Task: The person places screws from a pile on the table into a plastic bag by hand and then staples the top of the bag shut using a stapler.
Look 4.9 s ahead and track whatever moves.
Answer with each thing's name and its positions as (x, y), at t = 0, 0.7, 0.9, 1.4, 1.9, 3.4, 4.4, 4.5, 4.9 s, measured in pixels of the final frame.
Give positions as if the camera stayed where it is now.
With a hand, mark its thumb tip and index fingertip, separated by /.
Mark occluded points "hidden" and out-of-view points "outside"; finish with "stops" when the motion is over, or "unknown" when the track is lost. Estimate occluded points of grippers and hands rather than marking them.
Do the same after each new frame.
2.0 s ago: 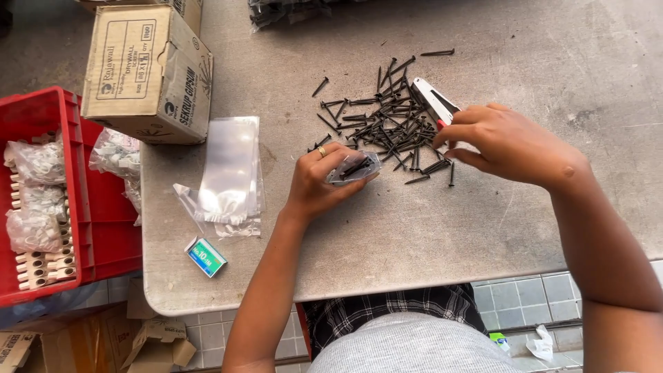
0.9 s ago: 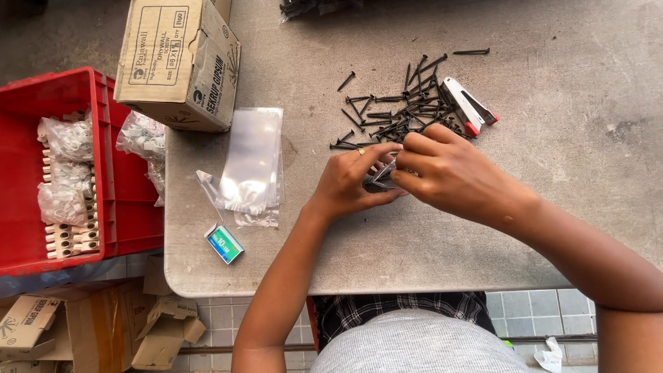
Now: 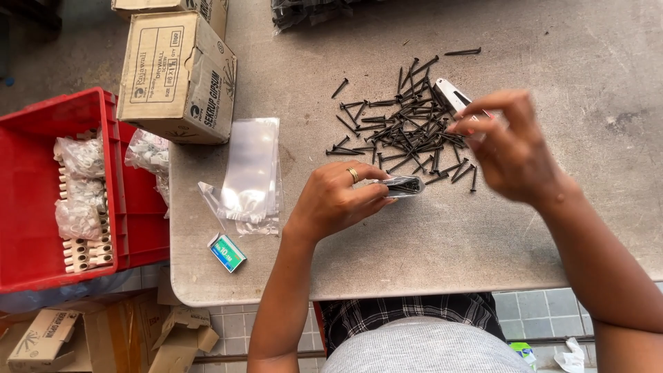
small clear plastic bag of black screws: (400, 186) (407, 189) (412, 191) (419, 202) (416, 202) (402, 191) stops
left hand: (393, 197)/(378, 193) (399, 197)/(385, 196) (405, 204)/(394, 198) (410, 197)/(398, 201) (407, 193)/(397, 196) (397, 203)/(394, 194) (397, 192)/(399, 195) (401, 195)/(399, 200) (394, 193)/(399, 198)
right hand: (470, 132)/(459, 131) (440, 91)/(462, 84) (447, 94)/(453, 90) (430, 181)/(422, 185) (436, 202)/(430, 195) (404, 194)/(413, 189) (450, 116)/(450, 114) (450, 129)/(441, 130) (429, 184)/(424, 176)

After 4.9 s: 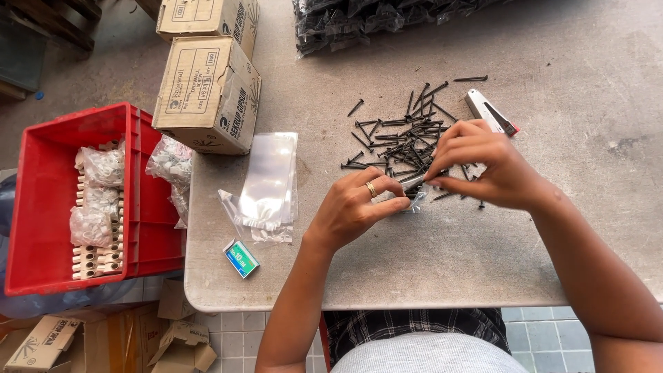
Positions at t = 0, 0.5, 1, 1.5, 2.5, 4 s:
left hand: (400, 196)/(405, 200) (401, 195)/(399, 205) (405, 201)/(405, 199) (407, 195)/(411, 195) (410, 198)/(411, 197) (408, 185)/(410, 187)
right hand: (434, 188)/(429, 180) (407, 197)/(420, 196) (465, 112)/(472, 107) (461, 157)/(457, 153) (418, 195)/(426, 179) (444, 136)/(450, 124)

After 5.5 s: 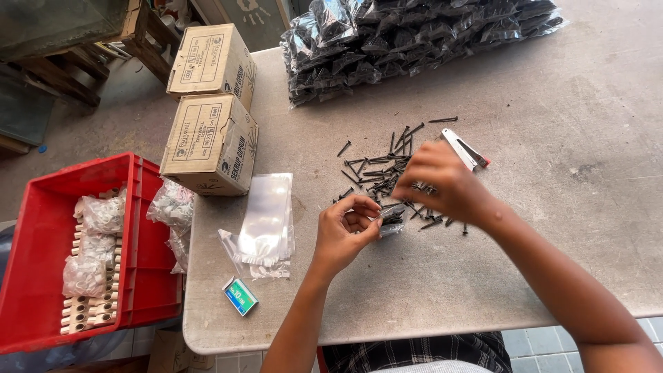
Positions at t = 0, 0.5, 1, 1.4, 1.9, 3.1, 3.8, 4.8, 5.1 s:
left hand: (381, 223)/(377, 210) (380, 220)/(378, 208) (379, 221)/(390, 211) (380, 221)/(389, 208) (378, 222)/(389, 205) (376, 219)/(387, 203) (374, 217)/(384, 200) (376, 222)/(387, 207) (368, 220)/(382, 203)
right hand: (395, 194)/(403, 192) (427, 164)/(434, 161) (440, 173)/(438, 162) (391, 215)/(395, 218) (387, 230)/(399, 223) (420, 168)/(418, 164) (417, 172)/(411, 177) (381, 221)/(400, 218) (416, 182)/(411, 167)

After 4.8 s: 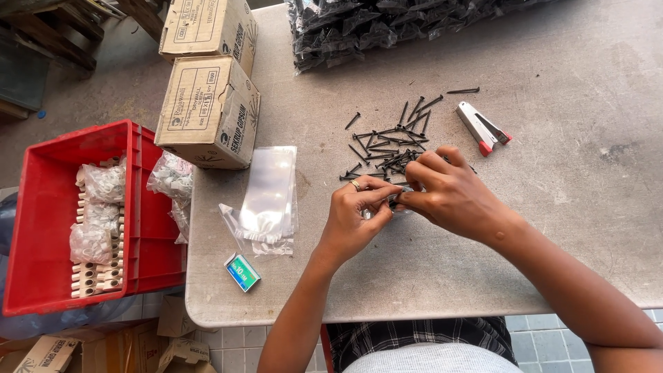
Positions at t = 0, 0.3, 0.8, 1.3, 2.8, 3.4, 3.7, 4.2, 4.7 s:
right hand: (392, 203)/(413, 200) (433, 162)/(427, 145) (431, 148)/(431, 145) (408, 197)/(404, 197) (429, 162)/(433, 153) (442, 147)/(429, 145) (415, 189)/(407, 193) (442, 132)/(438, 126) (428, 130)/(425, 134)

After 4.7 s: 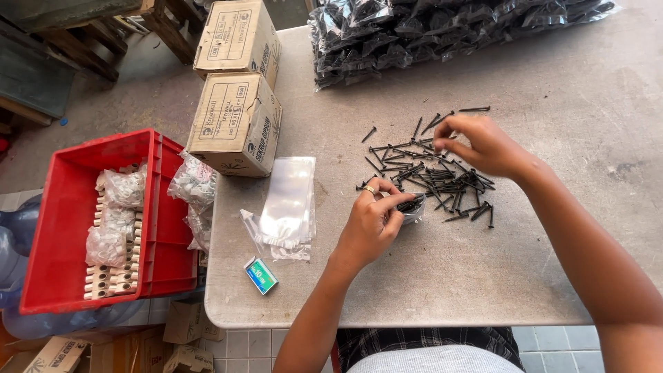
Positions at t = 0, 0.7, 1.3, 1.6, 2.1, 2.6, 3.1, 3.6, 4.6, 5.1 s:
small clear plastic bag of black screws: (410, 207) (400, 207) (405, 200) (411, 197) (415, 195) (424, 189) (425, 192) (424, 196) (423, 199) (423, 193)
left hand: (395, 211)/(413, 198) (394, 209)/(407, 188) (391, 209)/(409, 190) (398, 206)/(417, 190) (406, 200)/(417, 181) (417, 193)/(424, 180) (429, 202)/(425, 198) (424, 207)/(419, 199) (410, 199)/(410, 197) (423, 216)/(408, 199)
right hand: (438, 143)/(435, 146) (400, 227)/(406, 207) (451, 138)/(455, 131) (451, 144)/(454, 142) (423, 185)/(419, 191) (476, 123)/(478, 117) (456, 139)/(464, 136) (450, 173)/(447, 171) (430, 193)/(432, 190) (495, 187)/(492, 179)

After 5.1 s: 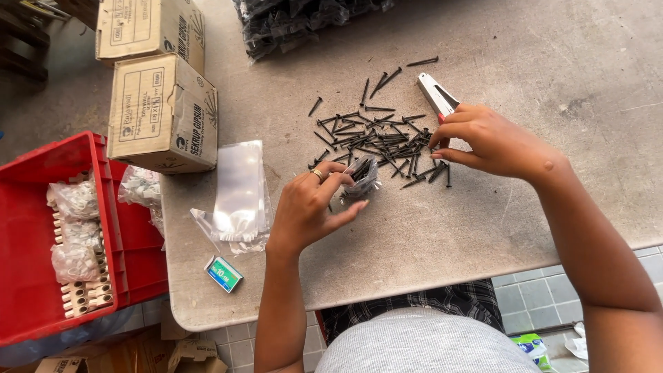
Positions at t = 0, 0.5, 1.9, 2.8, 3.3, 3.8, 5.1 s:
left hand: (364, 203)/(347, 188) (362, 198)/(354, 194) (363, 181)/(361, 184) (358, 186)/(358, 177) (356, 185)/(361, 174) (354, 180)/(356, 170) (358, 185)/(357, 177)
right hand: (436, 160)/(434, 151) (403, 168)/(403, 157) (411, 151)/(411, 142) (381, 163)/(375, 169) (372, 178)/(370, 174) (411, 127)/(408, 120) (417, 132)/(413, 127)

